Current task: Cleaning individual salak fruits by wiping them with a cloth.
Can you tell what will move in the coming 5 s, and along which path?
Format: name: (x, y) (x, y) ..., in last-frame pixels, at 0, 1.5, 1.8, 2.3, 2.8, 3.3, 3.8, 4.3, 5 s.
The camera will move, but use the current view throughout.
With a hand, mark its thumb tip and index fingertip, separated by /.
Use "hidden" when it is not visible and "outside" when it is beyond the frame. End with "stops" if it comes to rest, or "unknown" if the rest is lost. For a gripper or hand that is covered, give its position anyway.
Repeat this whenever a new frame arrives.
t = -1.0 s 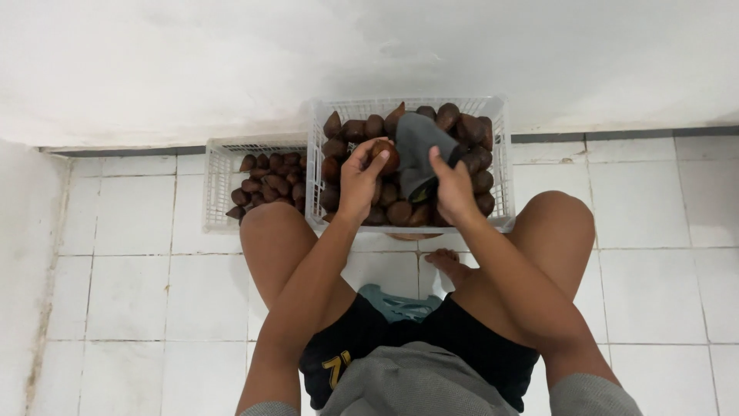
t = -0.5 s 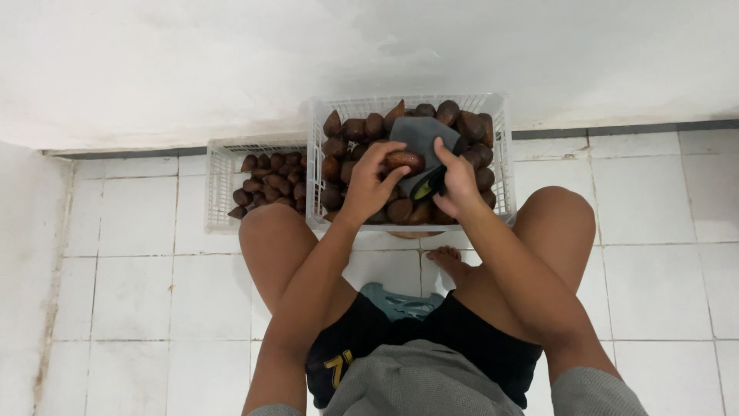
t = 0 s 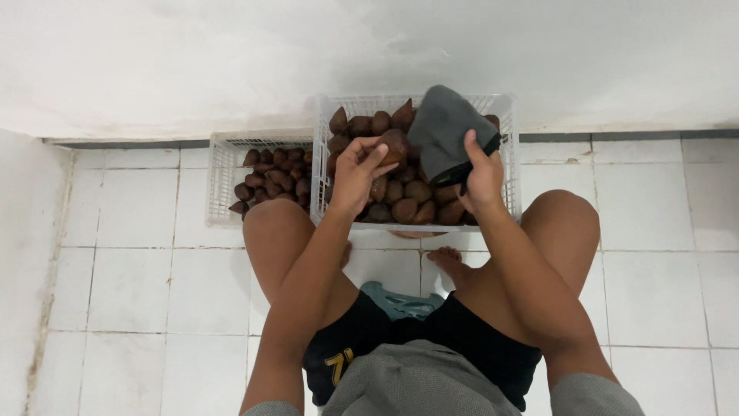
brown salak fruit: (390, 150) (405, 156) (402, 142) (414, 158) (405, 158) (397, 148) (384, 151) hidden hidden
grey cloth with black edge: (448, 133) (432, 144) (425, 149) (426, 151) (421, 147) (426, 139) (432, 141) (401, 149) (396, 158)
left hand: (384, 146)/(385, 139) (409, 160)/(399, 146) (389, 148)/(390, 138) (410, 166)/(409, 150) (414, 167)/(410, 151) (407, 159)/(398, 135) (383, 155)/(384, 135) (400, 167)/(402, 144) (394, 165)/(397, 150)
right hand: (469, 125)/(463, 124) (433, 124)/(459, 141) (421, 148)/(428, 147) (437, 137)/(433, 139) (420, 159)/(430, 132) (419, 160)/(436, 131) (436, 142)/(454, 138) (400, 179)/(409, 138) (393, 191)/(401, 146)

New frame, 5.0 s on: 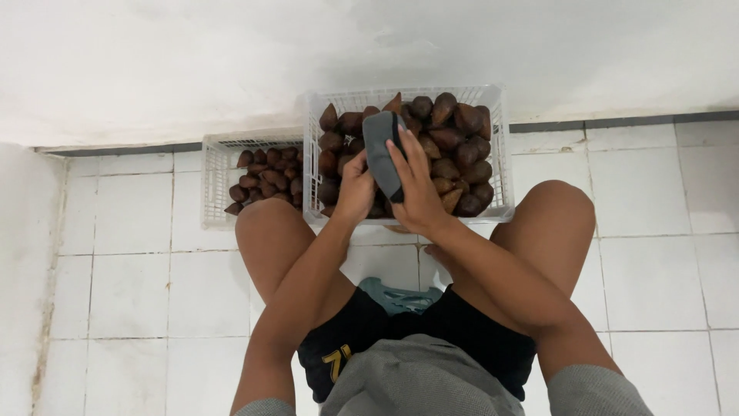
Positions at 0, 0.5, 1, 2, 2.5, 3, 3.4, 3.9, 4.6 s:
brown salak fruit: hidden (394, 150) (389, 152) (395, 162) (398, 166) hidden hidden hidden hidden
grey cloth with black edge: (383, 150) (432, 127) (412, 153) (412, 139) (398, 151) (399, 147) (396, 148) (407, 146) (413, 169)
left hand: (384, 158)/(387, 143) (380, 149)/(389, 135) (382, 151)/(386, 129) (400, 160)/(399, 157) (397, 174)/(394, 166) (395, 164)/(403, 165) (395, 168)/(398, 158) (399, 162)/(406, 162) (408, 186)/(418, 177)
right hand: (383, 183)/(388, 137) (431, 134)/(445, 132) (422, 133)/(414, 136) (414, 151)/(419, 125) (399, 148)/(400, 138) (404, 170)/(405, 138) (403, 156)/(398, 133) (413, 169)/(414, 136) (414, 152)/(414, 167)

